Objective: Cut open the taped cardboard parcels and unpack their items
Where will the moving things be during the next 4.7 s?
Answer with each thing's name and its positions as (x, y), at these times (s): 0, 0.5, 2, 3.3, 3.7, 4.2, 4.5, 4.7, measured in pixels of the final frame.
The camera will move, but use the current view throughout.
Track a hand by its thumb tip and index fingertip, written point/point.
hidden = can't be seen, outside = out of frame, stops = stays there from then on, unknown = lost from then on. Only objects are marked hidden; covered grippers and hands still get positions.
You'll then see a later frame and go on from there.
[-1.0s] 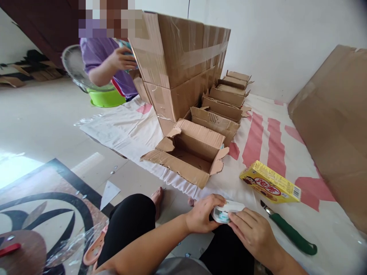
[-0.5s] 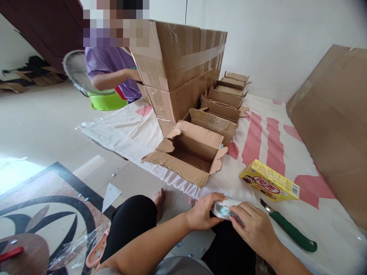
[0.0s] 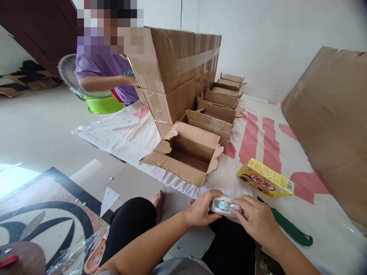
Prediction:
small white tape dispenser: (225, 206) (228, 206) (229, 206) (215, 209) (226, 204) (223, 202) (224, 203) (230, 205)
left hand: (221, 218)/(223, 197) (220, 215)/(223, 196) (219, 215)/(224, 195) (204, 217)/(206, 201) (219, 210)/(222, 195) (216, 209)/(220, 195) (215, 210)/(222, 199) (225, 213)/(233, 205)
right hand: (236, 208)/(231, 205) (250, 209)/(251, 213) (265, 208)/(267, 215) (263, 211)/(256, 204) (244, 204)/(243, 205) (245, 213)/(247, 210) (241, 206)/(245, 212) (240, 204)/(244, 208)

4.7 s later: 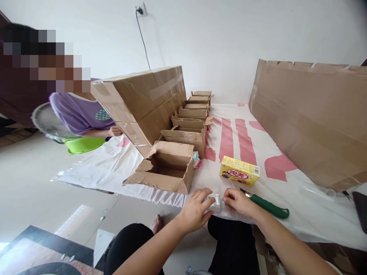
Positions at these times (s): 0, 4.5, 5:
small white tape dispenser: (213, 202) (113, 149) (113, 149)
yellow snack box: (239, 171) (230, 160) (230, 180)
left hand: (210, 211)/(215, 201) (227, 165)/(215, 149) (218, 188)/(207, 172)
right hand: (222, 199)/(226, 201) (239, 166)/(243, 159) (233, 185)/(237, 177)

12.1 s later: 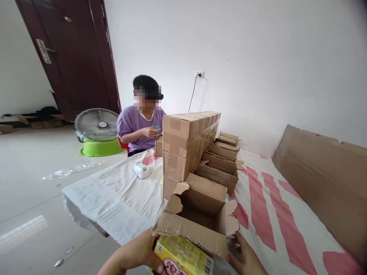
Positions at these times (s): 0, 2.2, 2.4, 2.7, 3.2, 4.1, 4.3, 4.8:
yellow snack box: (183, 258) (197, 243) (198, 243) (202, 234) (198, 220) (199, 225) stops
open cardboard box with torn flaps: (198, 216) (208, 210) (208, 209) (210, 203) (212, 196) stops
left hand: outside/(177, 251) (187, 241)/(181, 225) (189, 237)/(182, 224) (190, 232)/(181, 210) (186, 219)/(177, 209) (197, 233)/(194, 234) (197, 234)/(194, 234) (195, 239)/(195, 236)

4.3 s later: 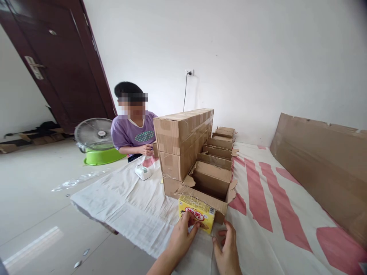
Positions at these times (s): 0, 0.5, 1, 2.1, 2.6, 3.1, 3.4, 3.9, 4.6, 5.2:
green-handled knife: hidden hidden outside outside outside outside outside outside (288, 261) outside
small taped cardboard parcel: hidden hidden (142, 146) (155, 203) (138, 224) outside outside outside outside outside
left hand: (197, 223)/(194, 223) (195, 228)/(196, 225) (196, 233)/(200, 227) (166, 212)/(159, 196) (127, 238)/(132, 224) unknown
right hand: (218, 235)/(225, 221) (217, 235)/(222, 222) (234, 270)/(232, 256) outside outside outside outside outside (292, 263)/(270, 240) outside

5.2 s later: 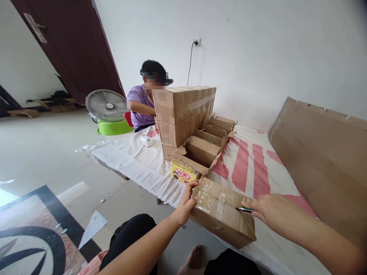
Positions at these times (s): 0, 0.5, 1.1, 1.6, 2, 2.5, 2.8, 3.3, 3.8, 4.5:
green-handled knife: (253, 211) (286, 227) (277, 245) stops
small taped cardboard parcel: (222, 212) (223, 211) (224, 212) (223, 212) (223, 213) (222, 212) (222, 214) (221, 221) (223, 212) (228, 210)
left hand: (197, 198)/(198, 186) (198, 197)/(200, 188) (198, 196)/(202, 178) (198, 197)/(203, 181) (198, 197)/(204, 183) (197, 197)/(202, 182) (197, 198)/(204, 185) (197, 198)/(204, 188) stops
right hand: (250, 209)/(241, 207) (283, 228)/(276, 216) (256, 199)/(251, 198) (229, 189)/(230, 195) (229, 177)/(231, 183) (226, 175)/(227, 181) (226, 191)/(227, 194) (228, 195)/(227, 201) (229, 251)/(233, 262) (220, 238)/(218, 233)

